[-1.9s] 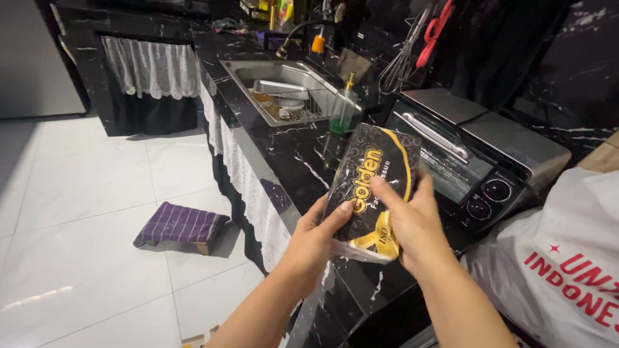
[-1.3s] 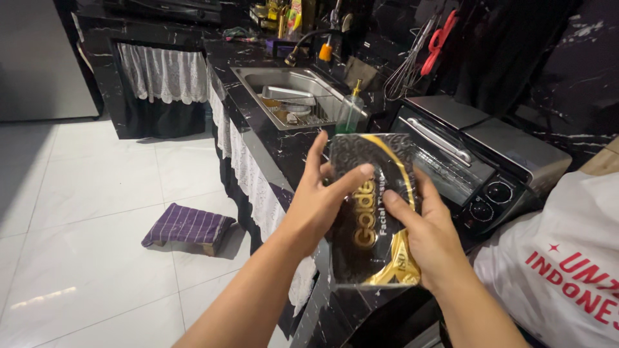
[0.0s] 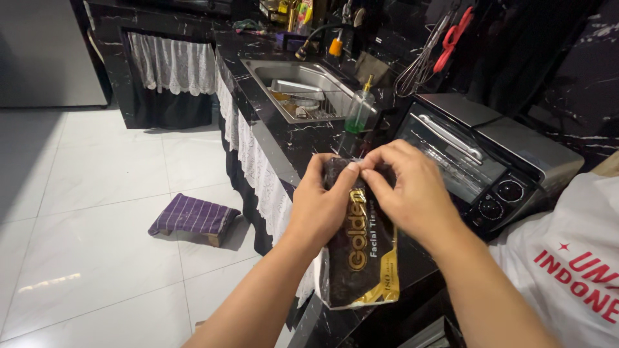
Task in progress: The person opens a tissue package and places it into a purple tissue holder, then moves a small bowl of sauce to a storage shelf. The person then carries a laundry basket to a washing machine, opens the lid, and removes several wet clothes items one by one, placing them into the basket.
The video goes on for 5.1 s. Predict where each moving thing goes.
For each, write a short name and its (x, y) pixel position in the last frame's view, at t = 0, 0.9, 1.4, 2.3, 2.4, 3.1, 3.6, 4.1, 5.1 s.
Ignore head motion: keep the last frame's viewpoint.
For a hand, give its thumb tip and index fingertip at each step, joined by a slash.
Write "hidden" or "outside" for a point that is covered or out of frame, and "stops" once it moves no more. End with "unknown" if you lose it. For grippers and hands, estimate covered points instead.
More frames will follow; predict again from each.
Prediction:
black and gold tissue pack: (360, 235) (350, 244) (277, 197) (147, 282) (147, 293) (146, 308) (141, 319) (136, 308) outside
thin plastic wrapper strip: hidden hidden (300, 198) (288, 269) (282, 279) (243, 295) (249, 306) hidden hidden
left hand: (354, 168)/(342, 169) (344, 171)/(336, 176) (239, 154)/(233, 161) (80, 279)/(78, 291) (82, 293)/(79, 307) (84, 316)/(89, 328) (79, 327)/(84, 339) (64, 309)/(71, 316) outside
right hand: (366, 173)/(368, 167) (353, 182)/(353, 175) (329, 212)/(331, 208) (286, 260)/(287, 262) (275, 266)/(276, 269) (248, 291)/(248, 294) (247, 300)/(248, 300) (151, 304)/(153, 268) outside

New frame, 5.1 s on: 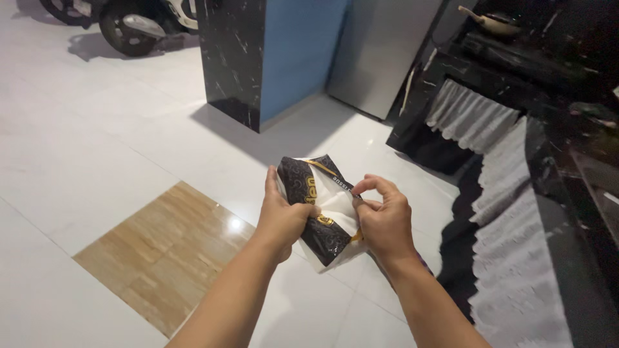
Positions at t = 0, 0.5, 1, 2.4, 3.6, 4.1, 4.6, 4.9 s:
black and gold tissue pack: (322, 211) (296, 168) (319, 114) (326, 42) (344, 28) (343, 17) outside outside
left hand: (315, 211)/(271, 169) (295, 166)/(252, 123) (319, 98)/(278, 81) (326, 37)/(314, 8) (334, 14)/(333, 14) (335, 5)/(331, 8) outside outside
right hand: (358, 204)/(354, 197) (319, 160)/(323, 159) (346, 100)/(339, 105) (330, 30)/(339, 40) (348, 19)/(362, 25) (346, 6)/(358, 12) outside outside

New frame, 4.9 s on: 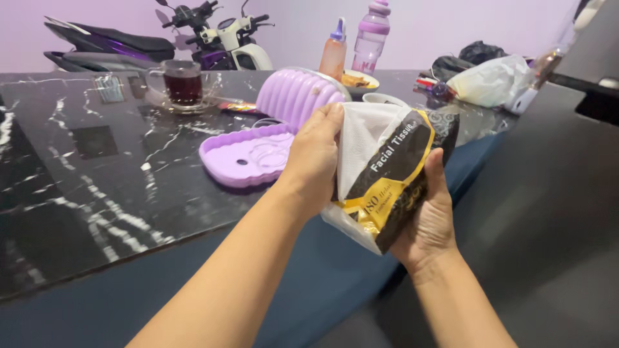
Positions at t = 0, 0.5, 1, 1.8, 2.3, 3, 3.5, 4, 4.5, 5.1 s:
black and gold tissue pack: (389, 176) (375, 151) (357, 154) (402, 121) (387, 106) (361, 113) (349, 106) hidden hidden hidden
ribbed purple tissue holder cover: (298, 95) (298, 95) (301, 96) (305, 70) (288, 117) (302, 120) (303, 109) (388, 112) (406, 127) (416, 125)
left hand: (338, 104)/(357, 107) (268, 98)/(272, 62) (250, 142)/(298, 88) (322, 67)/(284, 61) (331, 125)/(304, 118) (328, 140)/(309, 125) (344, 137)/(317, 112) (348, 103)/(343, 98) (339, 87)/(330, 97) (350, 79)/(341, 97)
right hand: (441, 148)/(384, 138) (413, 122)/(380, 122) (394, 122)/(361, 125) (420, 84)/(397, 87) (388, 86)/(372, 95) (351, 107)/(356, 76) (337, 119)/(361, 60) (409, 126)/(403, 96) (417, 117)/(399, 93) (429, 116)/(398, 95)

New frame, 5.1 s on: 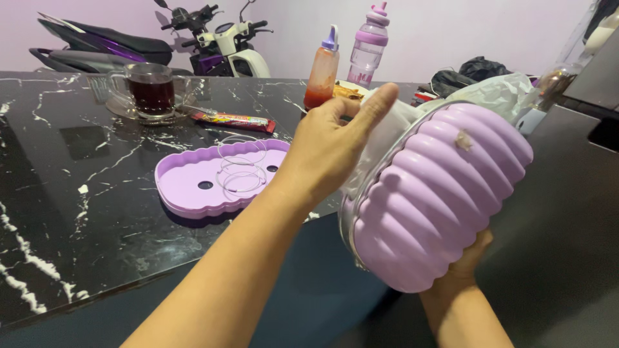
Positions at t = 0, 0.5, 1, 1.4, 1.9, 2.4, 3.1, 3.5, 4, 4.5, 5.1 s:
ribbed purple tissue holder cover: (440, 195) (447, 175) (429, 151) (313, 118) (281, 140) (280, 158) (284, 167) (280, 173) (259, 169) (357, 175) (428, 158)
purple tissue holder base with spring: (226, 178) (226, 178) (226, 178) (226, 178) (226, 178) (226, 178) (287, 212) (280, 217) (242, 228) (327, 232) (417, 189)
left hand: (380, 109)/(369, 127) (377, 162)/(329, 165) (359, 161)/(370, 161) (261, 98)/(267, 90) (242, 118)/(239, 119) (257, 172)/(215, 118) (258, 208)/(216, 128) (247, 192)/(211, 144) (211, 166)/(203, 121) (307, 162)/(286, 123) (382, 138)/(362, 129)
right hand: (478, 173)/(443, 136) (501, 189)/(458, 144) (530, 173)/(464, 132) (400, 105)/(372, 118) (354, 130)/(339, 137) (354, 143)/(342, 147) (359, 158)/(345, 156) (355, 168)/(353, 169) (312, 232)/(360, 157) (402, 247)/(460, 188) (433, 201)/(491, 167)

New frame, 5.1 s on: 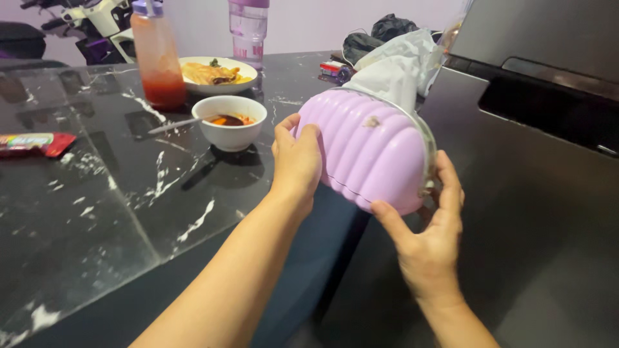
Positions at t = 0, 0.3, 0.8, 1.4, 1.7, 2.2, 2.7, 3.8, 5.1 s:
ribbed purple tissue holder cover: (366, 150) (375, 124) (384, 117) (382, 112) (382, 113) (432, 116) (432, 116) hidden hidden
purple tissue holder base with spring: (350, 195) (357, 160) hidden hidden hidden (418, 137) (418, 137) hidden hidden
small white sauce bowl with spoon: (229, 123) (229, 123) (229, 123) (229, 123) (229, 123) (229, 123) (263, 116) (261, 78) hidden
left hand: (315, 127)/(295, 117) (327, 112)/(318, 102) (355, 102)/(350, 101) (354, 125)/(346, 107) (356, 133)/(341, 117) (361, 174)/(362, 178) (257, 144)/(218, 143) (264, 106)/(212, 96) unknown
right hand: (375, 202)/(438, 152) (358, 166)/(428, 114) (348, 162)/(371, 120) (331, 152)/(367, 111) (342, 165)/(367, 119) (348, 163)/(339, 144) (298, 105)/(282, 112) (267, 66)/(245, 74) unknown

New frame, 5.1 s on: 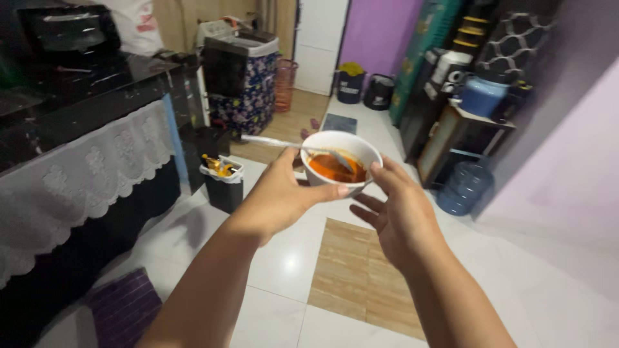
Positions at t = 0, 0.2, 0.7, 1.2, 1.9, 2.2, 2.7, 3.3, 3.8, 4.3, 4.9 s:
small white sauce bowl with spoon: (340, 163) (332, 139) (328, 96) (340, 75) (369, 52) (383, 51) (415, 54) (443, 54) (462, 58) (474, 68) (489, 66)
left hand: (346, 191)/(319, 150) (337, 154)/(311, 126) (328, 86)/(315, 74) (332, 59)/(330, 53) (364, 37)/(362, 34) (377, 37)/(376, 32) (407, 40)/(407, 39) (434, 36)/(433, 40) (452, 39)/(454, 42) (467, 47)/(470, 48) (483, 47)/(484, 50)
right hand: (375, 163)/(368, 153) (362, 131)/(353, 124) (345, 77)/(342, 78) (349, 56)/(349, 57) (374, 35)/(374, 37) (387, 36)/(387, 37) (418, 38)/(418, 40) (446, 39)/(446, 40) (467, 43)/(468, 46) (488, 58)/(489, 60) (502, 64)/(508, 65)

